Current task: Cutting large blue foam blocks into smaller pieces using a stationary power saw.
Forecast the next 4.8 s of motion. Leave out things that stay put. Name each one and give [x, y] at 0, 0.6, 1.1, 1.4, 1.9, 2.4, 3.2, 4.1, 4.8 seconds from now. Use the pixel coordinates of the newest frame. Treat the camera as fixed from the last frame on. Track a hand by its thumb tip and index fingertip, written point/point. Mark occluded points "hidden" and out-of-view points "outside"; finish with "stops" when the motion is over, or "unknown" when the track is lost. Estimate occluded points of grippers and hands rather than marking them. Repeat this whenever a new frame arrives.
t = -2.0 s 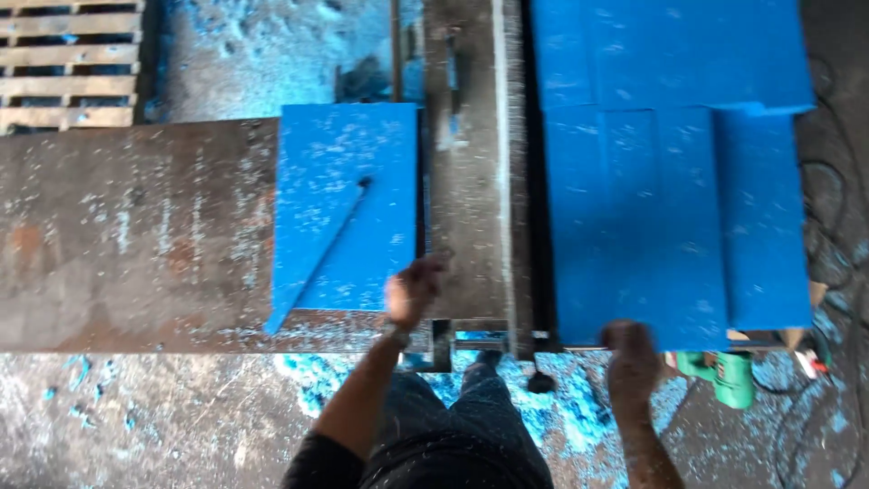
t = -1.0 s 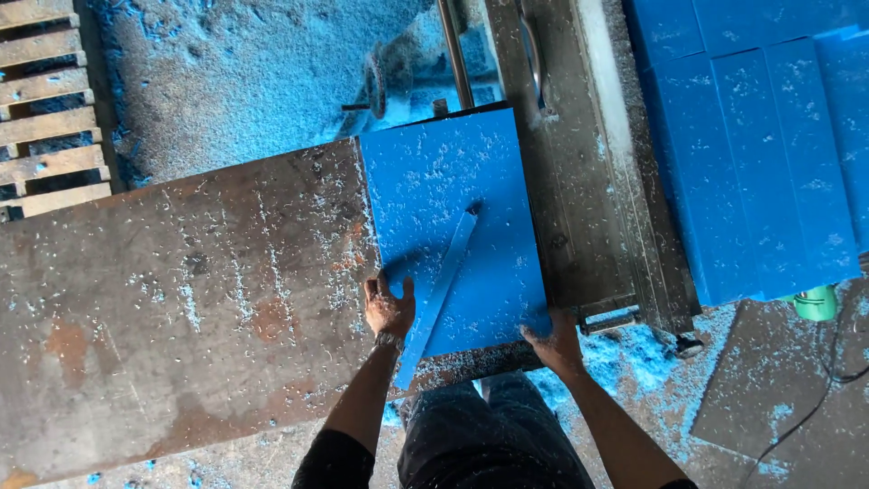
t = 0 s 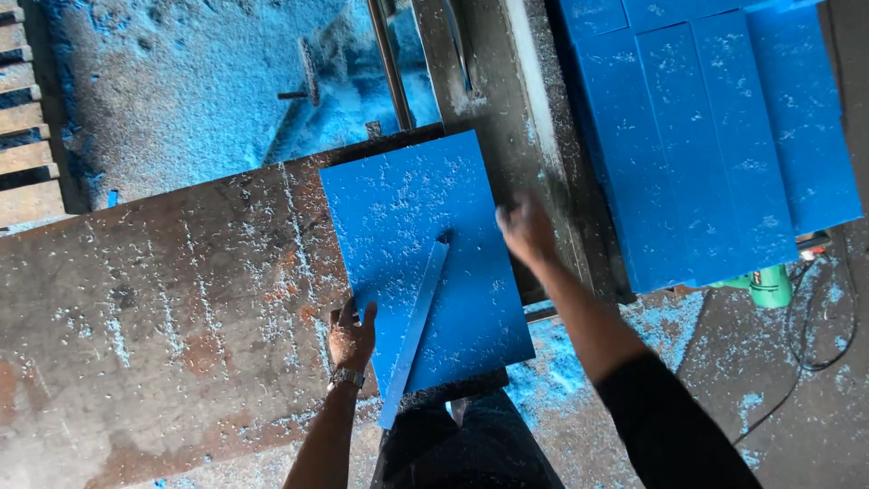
large blue foam block: [426, 265] [418, 245] [442, 265] [468, 245] [474, 237] [475, 236] [483, 228] [489, 227] [491, 233]
thin blue push stick: [414, 336] [414, 336] [414, 336] [414, 336] [414, 336] [414, 336] [583, 381] [645, 456] [645, 457]
left hand: [376, 305]/[355, 300] [366, 285]/[344, 273] [397, 280]/[371, 267] [424, 262]/[395, 251] [422, 258]/[393, 247] [453, 271]/[424, 251] [418, 255]/[392, 249] [475, 348]/[447, 274] [460, 358]/[450, 286]
right hand: [498, 211]/[515, 205] [548, 336]/[571, 340] [518, 348]/[521, 370] [536, 328]/[548, 351] [541, 328]/[554, 339] [534, 357]/[541, 369] [575, 435]/[575, 436] outside [635, 488]/outside

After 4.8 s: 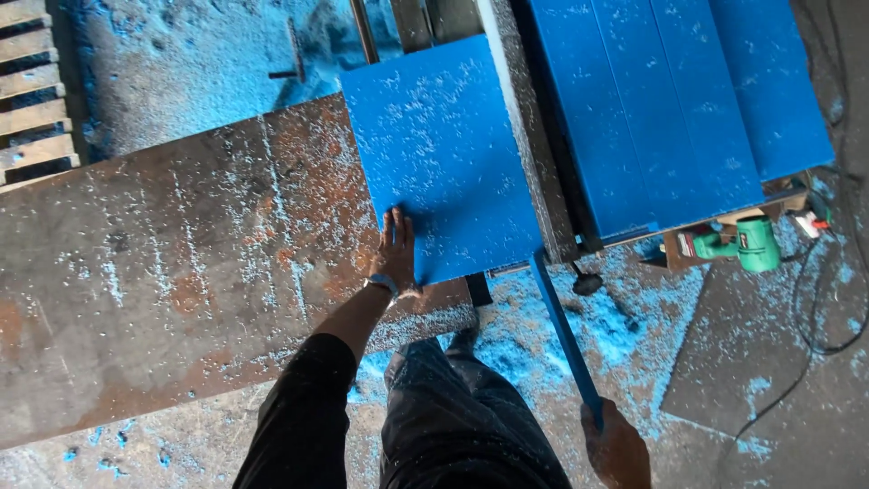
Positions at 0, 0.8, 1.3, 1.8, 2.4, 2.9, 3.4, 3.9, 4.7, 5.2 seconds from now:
large blue foam block: [441, 160] [444, 156] [440, 152] [438, 148] [435, 142] [431, 138] [430, 126] [416, 112] [402, 90] [366, 72]
thin blue push stick: [568, 342] [563, 333] [561, 329] [563, 327] [565, 319] [563, 322] [561, 306] [558, 279] [543, 245] [534, 215]
rusty metal sliding saw table: [204, 265] [204, 265] [204, 265] [194, 255] [194, 250] [187, 251] [183, 242] [187, 242] [183, 228] [175, 212]
left hand: [422, 295]/[407, 218] [420, 289]/[407, 215] [419, 287]/[405, 210] [419, 281]/[403, 206] [421, 277]/[401, 201] [420, 273]/[397, 197] [418, 262]/[394, 186] [417, 253]/[385, 175] [411, 233]/[377, 156] [399, 202]/[369, 133]
right hand: [586, 410]/[593, 417] [583, 406]/[591, 409] [582, 402]/[591, 404] [582, 398]/[590, 399] [582, 390]/[591, 395] [579, 388]/[588, 388] [580, 374]/[591, 381] [585, 348]/[597, 346] [575, 320]/[592, 307] [567, 289]/[579, 295]

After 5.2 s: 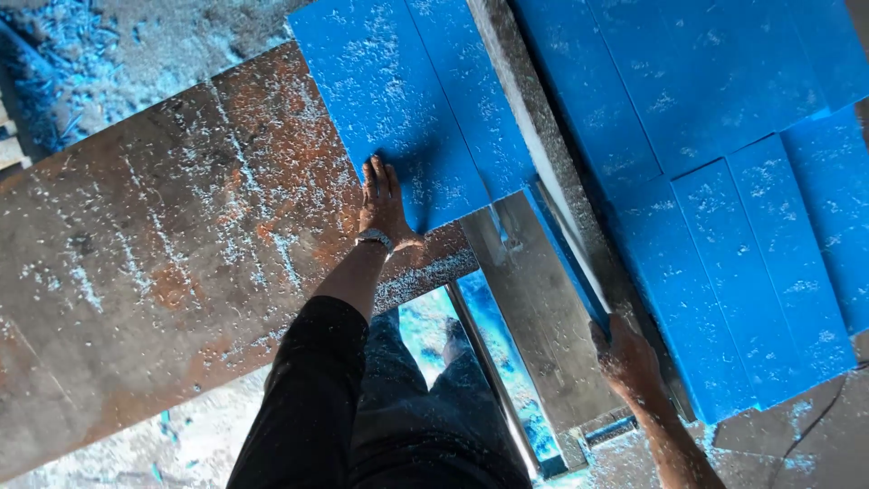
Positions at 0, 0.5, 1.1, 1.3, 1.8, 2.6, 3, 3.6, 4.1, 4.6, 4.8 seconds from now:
large blue foam block: [390, 109] [380, 84] [386, 118] [384, 102] [380, 97] [385, 152] [396, 125] [351, 113] stops
thin blue push stick: [568, 261] [547, 181] [371, 152] [377, 143] stops
narrow blue foam slab: [471, 82] [467, 32] [469, 15] [469, 15] [461, 4] outside [543, 151] [777, 269] [797, 152] [763, 141] [750, 141]
rusty metal sliding saw table: [183, 247] [194, 229] [178, 165] stops
left hand: [418, 234]/[388, 166] [374, 169]/[370, 138] [374, 197]/[359, 168] [390, 138]/[360, 99] [420, 25]/outside [394, 76]/[361, 31] [400, 88]/[377, 62] [668, 274]/[668, 227] [669, 240]/[655, 202] [653, 247]/[642, 203] [655, 244]/[643, 200]
right hand: [596, 329]/[607, 334] [570, 258]/[587, 267] [397, 237]/[419, 214] [427, 122]/[451, 108] [432, 16]/outside outside [508, 147]/[573, 94] [736, 260]/[805, 218] [780, 169]/[817, 110] [781, 120]/[805, 100] [765, 134]/[794, 121]

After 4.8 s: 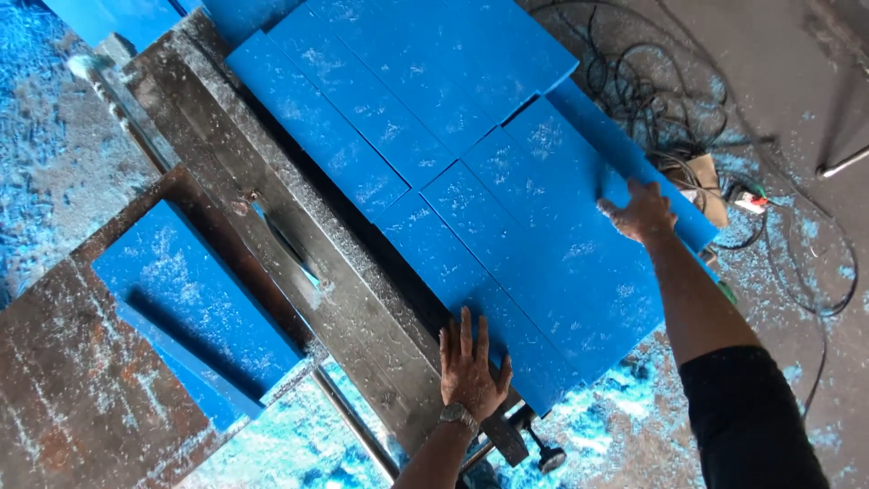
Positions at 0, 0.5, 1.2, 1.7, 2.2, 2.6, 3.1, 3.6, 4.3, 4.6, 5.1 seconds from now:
large blue foam block: [198, 315] [198, 315] [198, 315] [198, 315] [198, 315] [198, 315] [222, 370] [255, 329] [248, 320] [239, 319] [285, 297]
narrow blue foam slab: [597, 204] [614, 188] hidden hidden hidden [601, 113] stops
rusty metal sliding saw table: [68, 405] [68, 405] [68, 405] [7, 385] [27, 407] [34, 428] [70, 452] [85, 441] stops
left hand: [507, 355]/[479, 315] [508, 352]/[482, 310] [233, 414]/[200, 411] [180, 407]/[146, 390] [187, 439]/[151, 423] [204, 407]/[192, 401] [221, 395]/[221, 395] [260, 365]/[252, 361] [252, 364]/[248, 358] [249, 363]/[241, 355] [278, 334]/[270, 324]
right hand: [602, 200]/[631, 176] [614, 203]/[641, 165] [327, 429]/[334, 411] [323, 345]/[342, 334] [331, 376]/[346, 382] [312, 423]/[323, 402] [336, 449]/[353, 423] [362, 386]/[377, 362] [348, 320]/[388, 320] [366, 422]/[391, 435] [387, 378]/[396, 393]

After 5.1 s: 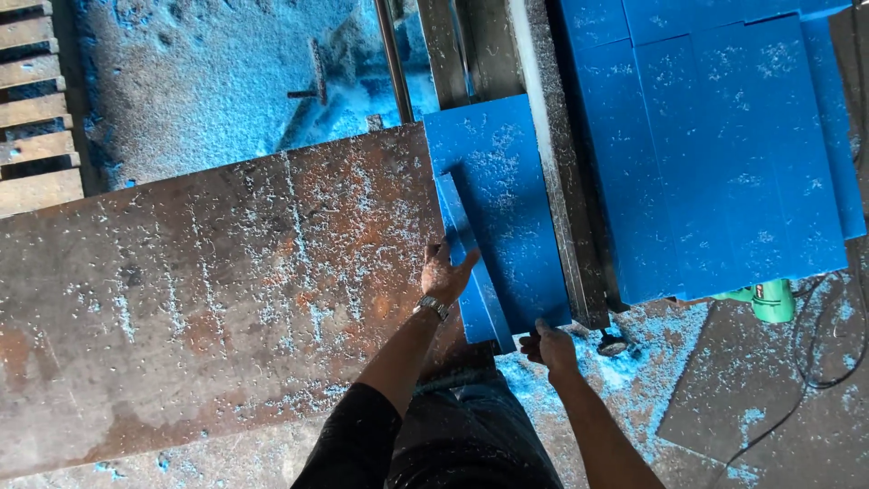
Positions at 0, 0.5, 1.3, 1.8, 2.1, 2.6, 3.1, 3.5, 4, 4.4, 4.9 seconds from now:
large blue foam block: [497, 217] [497, 212] [503, 210] [503, 197] [498, 200] [506, 201] [502, 195] [503, 191] [505, 192] [502, 185] [500, 173]
thin blue push stick: [475, 264] [475, 264] [548, 318] [610, 401] [615, 404] [618, 406] [609, 387] [604, 376] [603, 376] [604, 370] [604, 362]
rusty metal sliding saw table: [210, 302] [210, 302] [210, 302] [210, 302] [210, 302] [210, 302] [210, 302] [210, 302] [214, 289] stops
left hand: [479, 250]/[448, 238] [482, 247]/[450, 236] [484, 278]/[468, 233] [488, 325]/[470, 257] [487, 327]/[470, 258] [488, 331]/[474, 256] [484, 325]/[472, 253] [485, 320]/[472, 248] [484, 322]/[471, 245] [484, 314]/[470, 240] [481, 304]/[465, 229]
right hand: [537, 320]/[533, 335] [528, 318]/[536, 332] [564, 403]/[567, 410] [625, 466]/[636, 482] [634, 462]/[648, 479] [632, 466]/[646, 485] [626, 452]/[637, 458] [620, 455]/[628, 446] [617, 445]/[629, 447] [620, 440]/[632, 442] [618, 426]/[632, 439]

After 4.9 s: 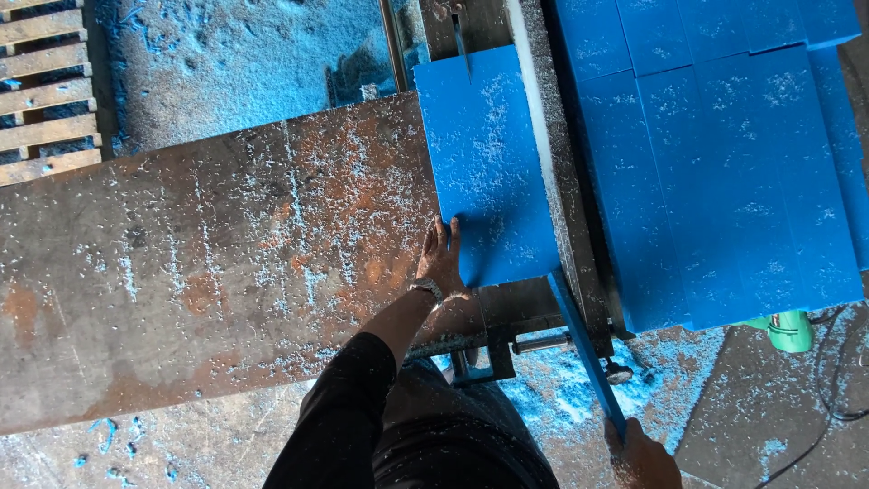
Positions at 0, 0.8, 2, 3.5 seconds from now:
large blue foam block: [487, 167] [483, 145] [459, 98] [447, 85]
thin blue push stick: [588, 355] [586, 334] [577, 279] [561, 253]
rusty metal sliding saw table: [215, 266] [211, 261] [213, 234] [212, 227]
left hand: [470, 297]/[453, 220] [475, 269]/[453, 222] [467, 223]/[437, 179] [453, 207]/[434, 158]
right hand: [608, 428]/[623, 444] [604, 407]/[620, 419] [599, 352]/[618, 361] [583, 316]/[600, 321]

